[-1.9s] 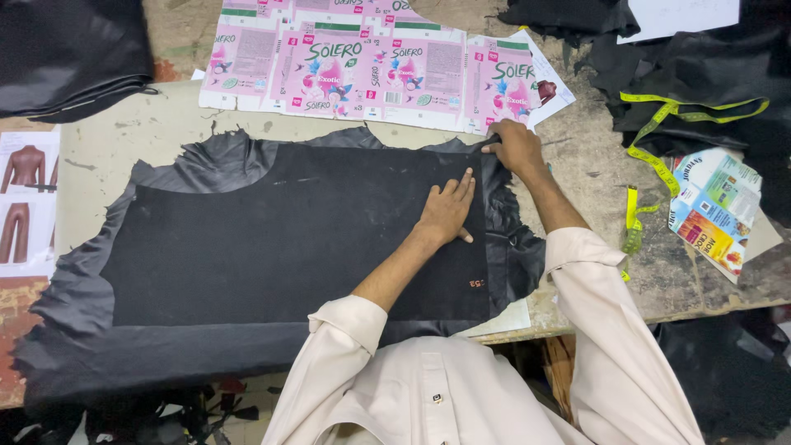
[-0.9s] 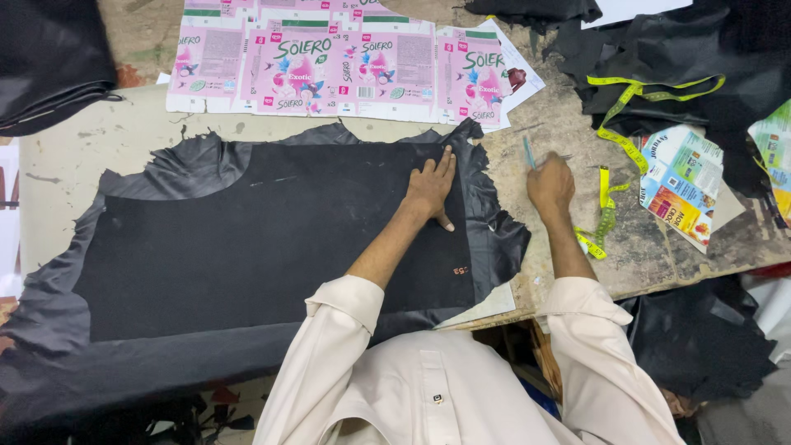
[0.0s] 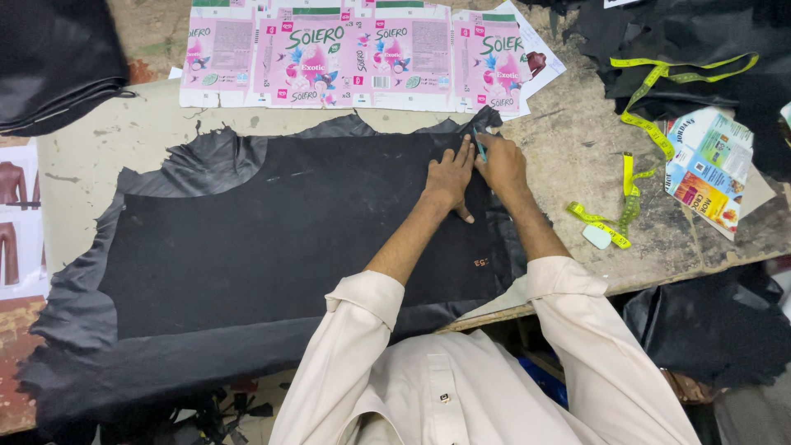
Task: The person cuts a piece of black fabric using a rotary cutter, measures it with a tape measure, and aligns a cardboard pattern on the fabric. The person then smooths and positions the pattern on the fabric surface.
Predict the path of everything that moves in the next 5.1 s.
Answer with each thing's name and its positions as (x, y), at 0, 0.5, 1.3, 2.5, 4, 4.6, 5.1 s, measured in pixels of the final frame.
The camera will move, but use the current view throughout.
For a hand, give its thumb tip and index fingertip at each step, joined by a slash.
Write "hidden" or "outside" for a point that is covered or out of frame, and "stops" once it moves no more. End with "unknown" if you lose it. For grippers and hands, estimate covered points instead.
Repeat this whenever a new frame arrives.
teal cutting knife: (480, 146) (487, 205) (496, 296) (497, 124) (445, 132) (425, 137) (481, 143)
long ragged black leather scrap: hidden hidden hidden (542, 76) (523, 68) stops
left hand: (465, 225)/(471, 146) (466, 225)/(470, 144) (467, 225)/(471, 144) (419, 187)/(414, 164) (450, 194)/(435, 154) (443, 196)/(439, 154) (441, 195)/(438, 151)
right hand: (474, 155)/(477, 132) (483, 211)/(485, 186) (494, 304)/(497, 276) (504, 133)/(501, 117) (467, 138)/(448, 126) (441, 148)/(423, 134) (500, 152)/(483, 141)

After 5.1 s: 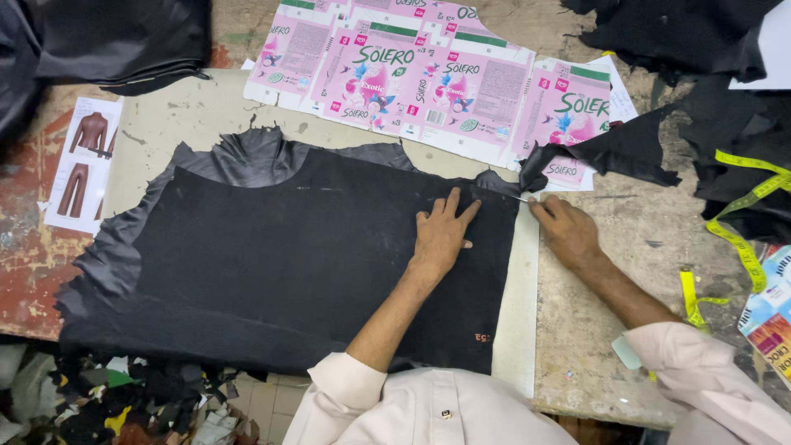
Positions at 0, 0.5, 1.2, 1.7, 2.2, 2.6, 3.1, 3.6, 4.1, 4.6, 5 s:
teal cutting knife: (529, 203) (521, 182) (376, 167) (324, 148) hidden hidden hidden hidden (204, 165) (229, 176) (297, 189)
left hand: (468, 245)/(478, 200) (470, 235)/(477, 191) (361, 213)/(338, 170) (365, 217)/(339, 161) (357, 214)/(324, 150) (354, 216)/(321, 146) (359, 210)/(322, 146) (241, 222)/(215, 198) (249, 223)/(207, 181) (249, 226)/(201, 177) (245, 226)/(197, 178)
right hand: (548, 218)/(531, 202) (540, 181)/(526, 171) (388, 175)/(379, 165) (326, 150)/(317, 138) (341, 156)/(322, 138) (451, 185)/(428, 166) (495, 181)/(477, 163) (333, 166)/(319, 154) (218, 170)/(209, 163) (255, 193)/(230, 173) (322, 201)/(291, 186)

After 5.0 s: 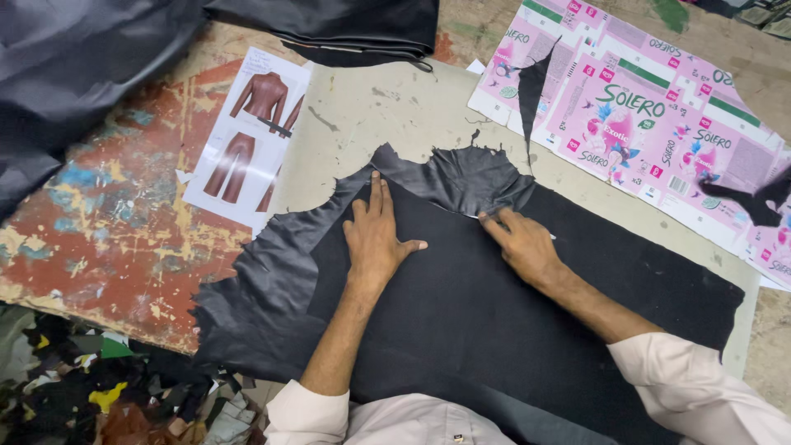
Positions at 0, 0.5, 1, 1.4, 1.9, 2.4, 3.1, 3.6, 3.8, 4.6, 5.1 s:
glossy black leather hide: (272, 321) (272, 321) (272, 321) (272, 321) (272, 321) (272, 321) (272, 321) (322, 285) (315, 294) (316, 299) (318, 308)
teal cutting knife: (482, 218) (565, 201) (579, 145) (508, 157) (400, 177) (327, 232) (378, 274) (421, 309) (400, 316) (329, 257) (339, 270)
rounded black leather offcut: hidden (474, 178) (474, 178) (469, 181) (381, 90) stops
left hand: (423, 249)/(381, 184) (423, 255)/(380, 185) (424, 255)/(380, 188) (426, 250)/(382, 185) (416, 263)/(390, 216) (369, 277)/(342, 249) (370, 276)/(343, 247) (281, 242)/(246, 233) (274, 234)/(256, 238) (330, 255)/(357, 242) (328, 260)/(357, 245)
right hand: (507, 237)/(481, 214) (551, 220)/(530, 214) (573, 177)/(552, 175) (546, 167)/(528, 158) (435, 184)/(403, 172) (356, 224)/(329, 225) (422, 138)/(413, 134) (426, 314)/(421, 297) (406, 329)/(402, 306) (338, 271)/(334, 255) (344, 290)/(345, 272)

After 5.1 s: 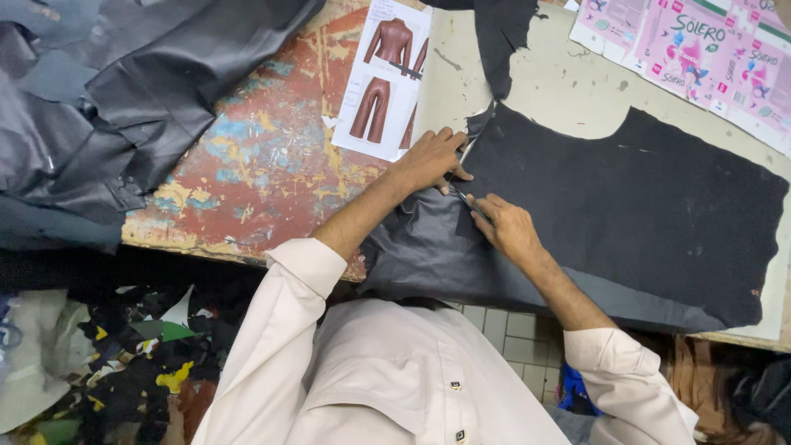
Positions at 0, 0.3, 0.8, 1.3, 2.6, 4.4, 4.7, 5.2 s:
matte black pattern panel marked 53: (624, 204) (624, 204) (624, 204) (624, 204) (624, 204) (685, 183) (677, 193) (669, 194)
glossy black leather hide: (420, 247) (418, 246) (421, 259) (419, 266) (419, 266) (522, 228) (541, 232) (601, 229)
teal cutting knife: (466, 199) (460, 236) (466, 238) (548, 255) outside hidden (776, 223) (602, 262)
left hand: (446, 195)/(473, 178) (443, 196)/(472, 178) (463, 216)/(468, 180) (450, 218)/(460, 177) (435, 214)/(445, 173) (521, 204)/(507, 179) (527, 202)/(510, 160) (520, 164)/(530, 131)
right hand: (473, 216)/(471, 200) (453, 251)/(458, 235) (478, 260)/(466, 241) (493, 257)/(482, 241) (764, 351)/(745, 326) (774, 194)/(776, 188) (750, 225)/(752, 216) (586, 279)/(574, 263)

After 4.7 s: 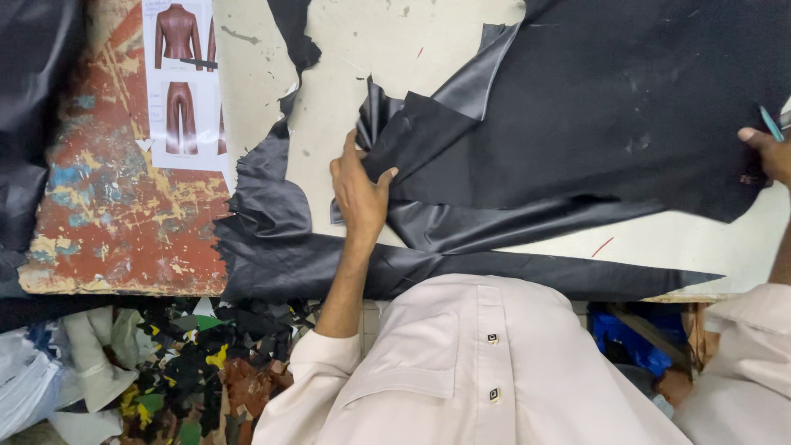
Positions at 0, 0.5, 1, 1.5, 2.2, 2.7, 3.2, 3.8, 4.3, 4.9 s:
matte black pattern panel marked 53: (593, 117) (577, 123) (579, 114) (542, 114) (523, 149) (636, 131) outside (570, 115) (564, 121) (563, 121)
glossy black leather hide: (284, 247) (275, 255) (278, 296) stops
teal cutting knife: (771, 124) (447, 242) (455, 243) (608, 233) outside stops
left hand: (394, 174)/(353, 132) (383, 129)/(370, 90) (382, 129)/(358, 87) (337, 131)/(318, 114) (289, 185)/(264, 165) (500, 215)/(525, 155) outside (402, 218)/(420, 183) (535, 188)/(537, 135) (540, 125)/(531, 61)
right hand: (746, 128)/(751, 115) (473, 253)/(453, 237) (477, 257)/(448, 237) (761, 180)/outside (708, 167)/(727, 161) outside unknown

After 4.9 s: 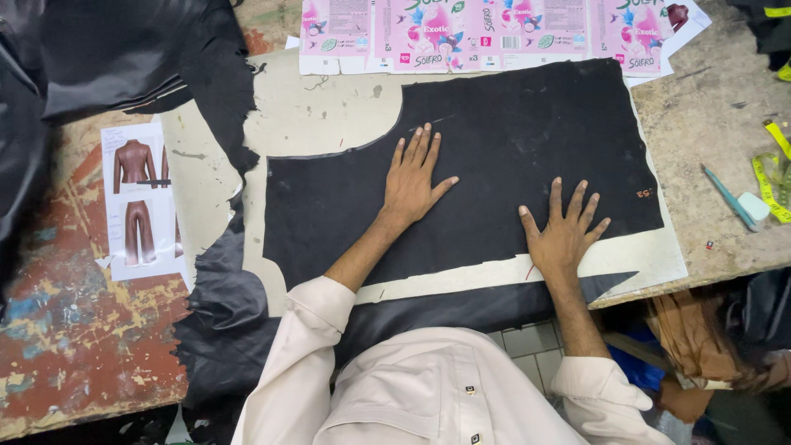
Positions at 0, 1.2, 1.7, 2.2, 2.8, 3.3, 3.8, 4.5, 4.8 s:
yellow tape measure: (772, 167) (772, 167) (772, 167) outside (623, 218) (590, 235) (571, 241) (555, 266) (546, 268)
left hand: (456, 180)/(435, 134) (444, 174)/(422, 121) (442, 165)/(424, 123) (549, 234)/(560, 220) (520, 260)/(519, 245) (461, 306)/(447, 277) (409, 207)/(413, 207) (419, 103)/(417, 99) (416, 104)/(414, 98)
right hand: (521, 211)/(558, 182) (511, 206)/(548, 175) (779, 167)/outside (749, 94)/(777, 63) (723, 239)/(705, 227) (544, 277)/(541, 235) (479, 295)/(481, 283) (459, 267)/(454, 254) (454, 273)/(446, 256)

